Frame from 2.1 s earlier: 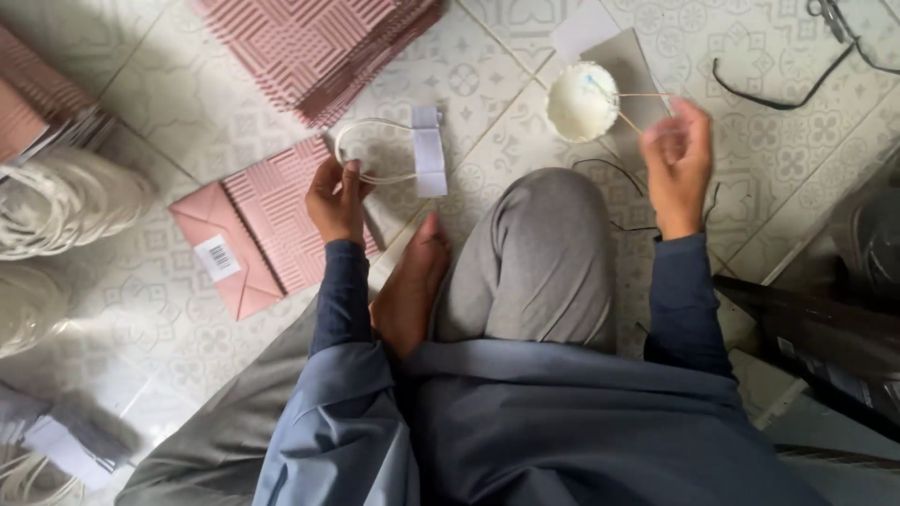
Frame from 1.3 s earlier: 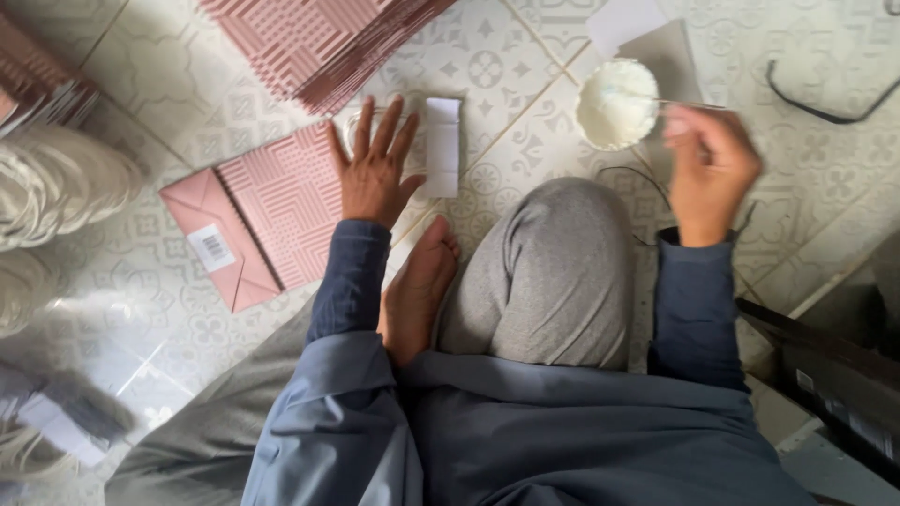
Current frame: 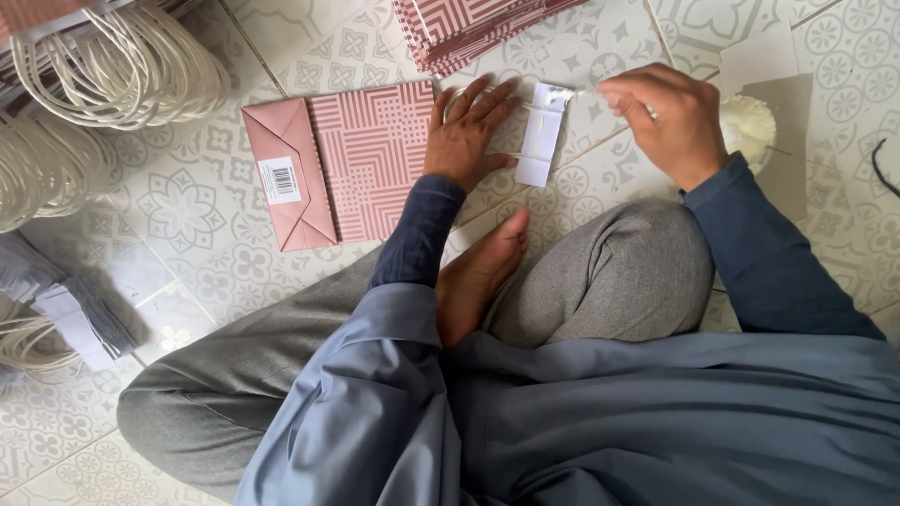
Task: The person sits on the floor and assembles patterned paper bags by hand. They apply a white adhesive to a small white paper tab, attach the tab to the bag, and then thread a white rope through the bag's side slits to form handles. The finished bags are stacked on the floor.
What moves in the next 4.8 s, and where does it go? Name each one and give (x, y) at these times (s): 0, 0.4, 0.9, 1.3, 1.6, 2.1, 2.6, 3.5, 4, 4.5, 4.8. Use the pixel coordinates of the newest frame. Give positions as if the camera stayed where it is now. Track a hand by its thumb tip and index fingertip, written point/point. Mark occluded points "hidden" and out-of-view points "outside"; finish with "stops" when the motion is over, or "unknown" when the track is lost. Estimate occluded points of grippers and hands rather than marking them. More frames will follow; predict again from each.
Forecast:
white rope handle with paper tab: (517, 131) (517, 131) (517, 131) (517, 131) (516, 130) (611, 84) (622, 48) stops
white rope handle with paper tab: hidden hidden hidden hidden hidden (486, 130) (518, 133) stops
glue applicator stick with blue tip: (588, 93) (563, 175) (567, 174) (576, 120) (579, 125) (712, 54) (572, 134) (582, 142) (580, 160) (574, 165) (591, 127)
left hand: (508, 164)/(520, 93) (511, 162)/(521, 93) (510, 162)/(521, 94) (512, 163)/(518, 100) (512, 162)/(515, 103) (590, 122)/(629, 58) (502, 149)/(513, 105) (523, 183)/(531, 175) (517, 165)/(528, 157) (510, 147)/(514, 94) (513, 153)/(516, 94)
right hand: (610, 97)/(602, 90) (600, 173)/(584, 166) (592, 182)/(577, 173) (611, 123)/(603, 117) (625, 123)/(621, 120) (788, 69)/(771, 65) (610, 112)/(604, 109) (624, 147)/(621, 144) (618, 159)/(613, 160) (616, 150)/(609, 156) (649, 116)/(626, 117)

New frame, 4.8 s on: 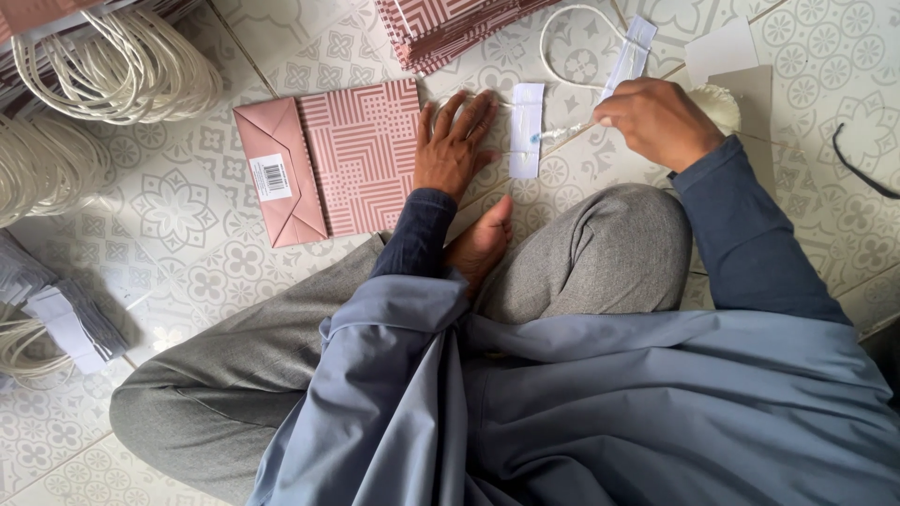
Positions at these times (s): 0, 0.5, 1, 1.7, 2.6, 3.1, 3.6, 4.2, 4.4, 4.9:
pink patterned paper bag: (330, 160) (330, 160) (330, 160) (312, 167) (300, 166) (294, 171) (301, 166) stops
white rope handle with paper tab: (502, 131) (502, 133) (604, 180) (483, 121) (463, 157) (429, 149) (419, 165) stops
glue applicator stick with blue tip: (567, 131) (720, 161) (703, 158) stops
left hand: (495, 158)/(496, 102) (500, 166)/(496, 112) (581, 223)/(571, 172) (411, 174)/(354, 121) (382, 193)/(378, 186) (359, 190)/(360, 189) (367, 188)/(367, 187) (372, 189)/(371, 187) (374, 189)/(372, 187) (379, 187)/(375, 186)
right hand: (619, 119)/(599, 120) (736, 189)/(759, 185) (651, 180)/(656, 158) (489, 104)/(487, 89) (458, 132)/(453, 126) (428, 125)/(425, 121) (409, 133)/(406, 134) stops

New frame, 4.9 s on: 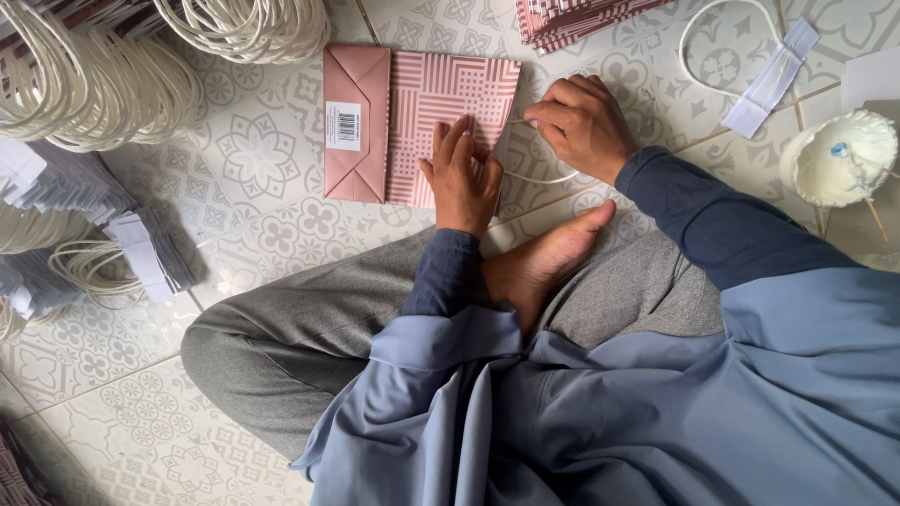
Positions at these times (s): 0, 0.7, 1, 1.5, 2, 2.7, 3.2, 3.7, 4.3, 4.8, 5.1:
pink patterned paper bag: (418, 129) (421, 128) (420, 128) (420, 128) (419, 122) (457, 120) (453, 114) (456, 106) (446, 93) stops
white rope handle with paper tab: (747, 63) (747, 63) (747, 63) (747, 63) (747, 63) (747, 63) (733, 57) (793, 63) (656, 136) (581, 128) (573, 130)
white rope handle with paper tab: (534, 152) (540, 152) (546, 151) (548, 151) (548, 151) (608, 173) (577, 168) (577, 168) (562, 129) (550, 121) (554, 122)
left hand: (488, 163)/(483, 162) (500, 129)/(492, 115) (513, 126)/(508, 72) (525, 122)/(507, 74) (512, 116)/(494, 69) (446, 201)/(435, 172) (496, 209)/(455, 170) (529, 179)/(506, 119) (513, 155)/(504, 112) stops
right hand: (537, 113)/(528, 116) (537, 113)/(531, 117) (544, 105)/(528, 114) (527, 69)/(501, 48) (516, 70)/(494, 45) (526, 223)/(515, 218) (750, 24)/outside (798, 36)/(791, 33) (692, 131)/(691, 112) (596, 108)/(590, 100) (587, 97)/(583, 95)

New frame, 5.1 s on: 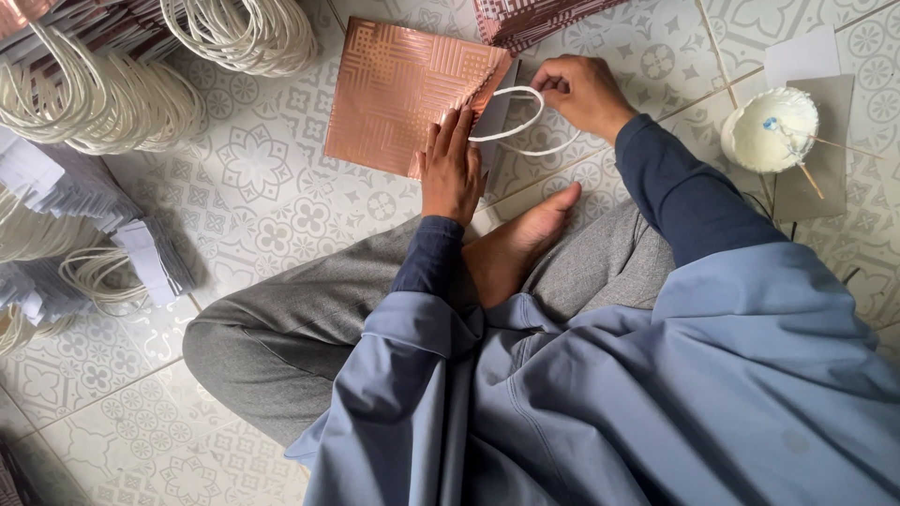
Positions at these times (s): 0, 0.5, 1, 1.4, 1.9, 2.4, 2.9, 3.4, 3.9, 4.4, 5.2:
white rope handle with paper tab: (530, 125) (525, 135) stops
white rope handle with paper tab: (508, 114) (519, 117) (525, 120) (527, 122) (527, 123) (533, 128) (533, 128) (528, 128) (529, 132) stops
left hand: (471, 148)/(467, 108) (478, 148)/(470, 111) (483, 150)/(469, 113) (484, 150)/(468, 112) (485, 148)/(468, 111) (514, 177)/(475, 116) (490, 71)/(467, 32) (491, 73)/(469, 35) (507, 73)/(474, 32) (504, 70)/(473, 30) (492, 63)/(462, 28)
right hand: (539, 95)/(534, 93) (531, 107)/(530, 104) (527, 107)/(527, 103) (526, 107)/(526, 104) (526, 107)/(525, 104) (524, 108)/(525, 103) (518, 108)/(519, 104) (544, 117)/(536, 109) (541, 165)/(532, 163) (523, 180)/(524, 176) (530, 101)/(535, 97)

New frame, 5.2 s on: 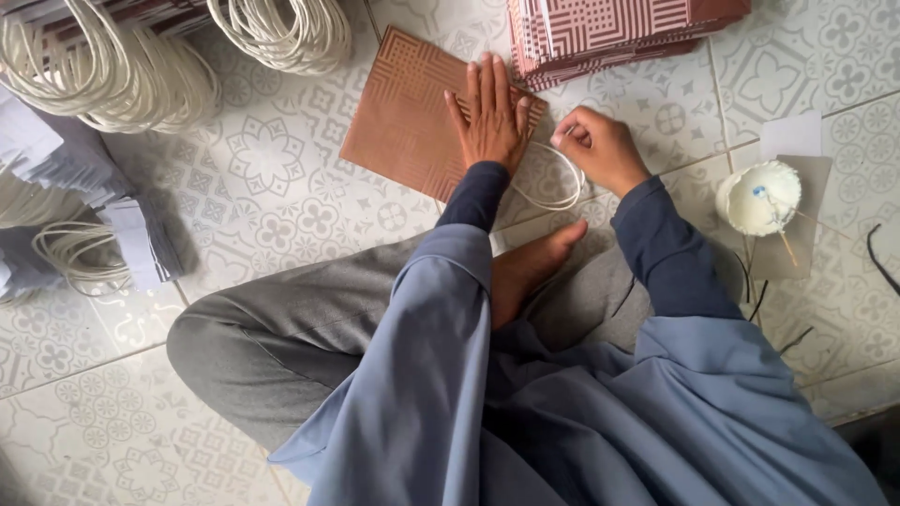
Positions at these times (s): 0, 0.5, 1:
left hand: (524, 96)/(500, 58) (530, 84)/(506, 48) (463, 192)/(417, 177)
right hand: (557, 139)/(562, 136) (564, 111)/(551, 93) (536, 122)/(543, 96)

